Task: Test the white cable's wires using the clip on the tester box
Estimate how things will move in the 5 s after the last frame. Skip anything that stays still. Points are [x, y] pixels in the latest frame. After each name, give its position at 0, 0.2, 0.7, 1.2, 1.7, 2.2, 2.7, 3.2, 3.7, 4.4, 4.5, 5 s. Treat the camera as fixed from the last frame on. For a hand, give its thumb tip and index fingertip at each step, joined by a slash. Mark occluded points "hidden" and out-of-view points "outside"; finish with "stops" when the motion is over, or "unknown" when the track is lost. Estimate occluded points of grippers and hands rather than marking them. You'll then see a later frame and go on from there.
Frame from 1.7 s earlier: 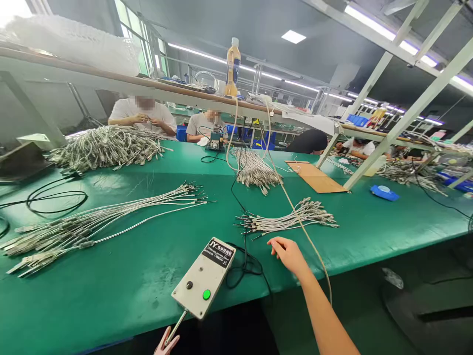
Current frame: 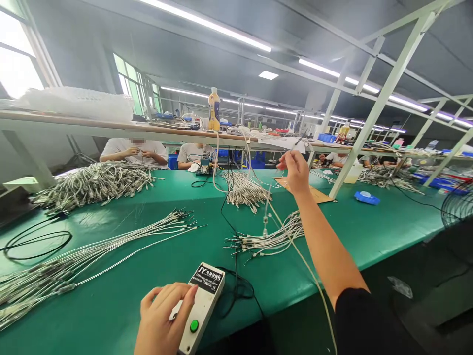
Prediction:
white cable with stripped wire ends: [271, 185] [244, 168] [201, 286] outside outside outside outside outside outside outside outside outside
left hand: [195, 294]/[194, 298] [220, 260]/[216, 239] outside/[224, 333] outside outside outside outside outside outside outside outside outside
right hand: [288, 155]/[283, 159] [272, 136]/[264, 148] unknown

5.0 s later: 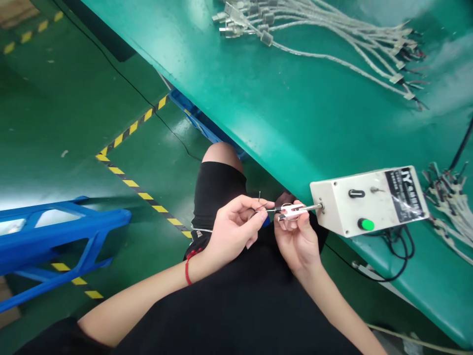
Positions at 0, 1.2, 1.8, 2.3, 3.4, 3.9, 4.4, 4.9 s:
left hand: [266, 212]/[261, 214] [273, 215]/[267, 218] [274, 216]/[266, 219] [272, 237]/[266, 236] [269, 223]/[264, 223] [272, 215]/[266, 218] stops
right hand: [303, 210]/[294, 205] [333, 243]/[368, 233] [339, 240]/[378, 229] [279, 239]/[277, 232] [306, 216]/[290, 228] [306, 208]/[294, 204] [306, 209]/[295, 201] [338, 249]/[364, 236]

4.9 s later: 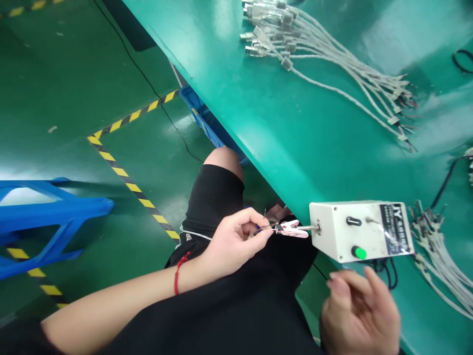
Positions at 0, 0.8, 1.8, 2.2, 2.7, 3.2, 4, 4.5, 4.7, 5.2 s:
white cable with stripped wire ends: [202, 236] [202, 240] [198, 249] [197, 245] [200, 239] [203, 236] [203, 236] [201, 240] [198, 244] [200, 250]
left hand: [272, 230]/[266, 232] [273, 233]/[266, 233] [271, 261]/[266, 259] [266, 238]/[259, 238] [269, 231]/[263, 231] [272, 231]/[266, 232] [272, 233]/[267, 232] [272, 233]/[266, 233] [267, 238]/[260, 237] [277, 268]/[272, 269]
right hand: [330, 273]/[355, 264] [337, 269]/[366, 262] [275, 255]/[274, 256] [290, 245]/[284, 246] [307, 229]/[293, 221] [308, 229]/[293, 225] [344, 278]/[357, 260] [345, 280]/[369, 263] [303, 271]/[307, 254] [281, 267]/[281, 263]

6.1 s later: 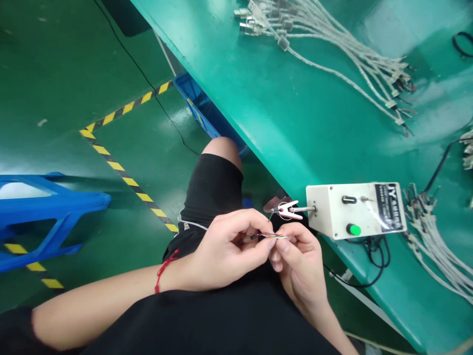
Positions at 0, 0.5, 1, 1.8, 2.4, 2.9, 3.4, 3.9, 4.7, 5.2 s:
white cable with stripped wire ends: [199, 226] [199, 219] [201, 213] [201, 214] [202, 218] [196, 221] [197, 229] [196, 229] [190, 224] [195, 220]
left hand: [273, 241]/[269, 243] [267, 216]/[264, 216] [267, 212]/[264, 211] [269, 214]/[266, 214] [269, 215]/[264, 215] [265, 223]/[262, 222] [271, 242]/[271, 243] [271, 247]/[280, 246] [262, 228]/[266, 225] [265, 214]/[264, 212]
right hand: [277, 240]/[278, 238] [298, 219]/[290, 202] [304, 208]/[291, 209] [313, 237]/[304, 224] [335, 245]/[360, 233] [291, 247]/[289, 237] [278, 242]/[279, 240] [278, 231]/[278, 239] [271, 231]/[270, 228] [296, 212]/[277, 222]

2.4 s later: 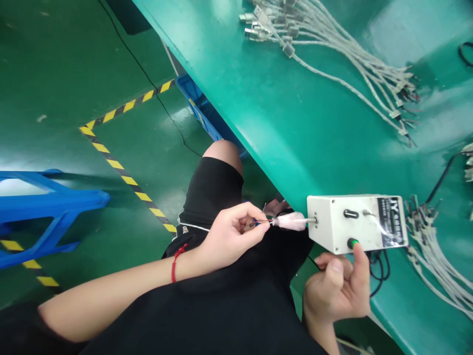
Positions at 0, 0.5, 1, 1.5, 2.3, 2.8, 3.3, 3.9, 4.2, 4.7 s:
white cable with stripped wire ends: [201, 228] [195, 233] [195, 241] [195, 241] [188, 235] [194, 231] [197, 226] [202, 224] stops
left hand: [269, 226]/[264, 226] [265, 236]/[262, 235] [271, 257]/[271, 258] [270, 263]/[280, 262] [262, 241]/[266, 238] [265, 226]/[264, 223] [268, 222]/[268, 217] [270, 222]/[270, 219] [270, 224]/[270, 221] [270, 225]/[268, 223]
right hand: [336, 259]/[361, 248] [290, 261]/[289, 250] [278, 256]/[279, 253] [278, 245]/[278, 252] [270, 243]/[270, 240] [297, 224]/[277, 233] [300, 220]/[291, 209] [300, 221]/[289, 211] [299, 228]/[281, 217] [352, 258]/[358, 241]

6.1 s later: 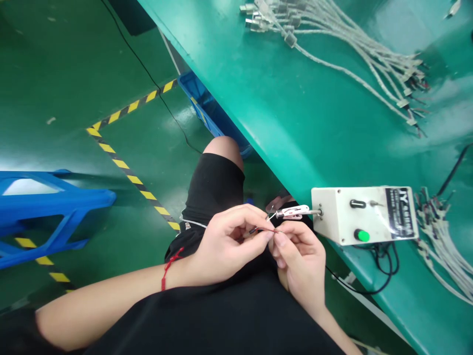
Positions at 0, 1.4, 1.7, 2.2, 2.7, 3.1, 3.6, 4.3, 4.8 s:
white cable with stripped wire ends: [200, 224] [205, 212] [208, 210] [208, 213] [207, 216] [202, 220] [201, 225] stops
left hand: [271, 236]/[272, 234] [268, 216]/[271, 212] [270, 215]/[272, 212] [272, 217]/[272, 215] [271, 218]/[272, 216] [266, 222]/[266, 220] [270, 243]/[274, 241] stops
right hand: [276, 235]/[278, 234] [305, 213]/[294, 204] [305, 213]/[293, 206] [305, 216]/[289, 202] [362, 253]/[370, 234] [287, 249]/[286, 236] [277, 242]/[281, 237] [280, 244]/[287, 241] [278, 240]/[283, 236]

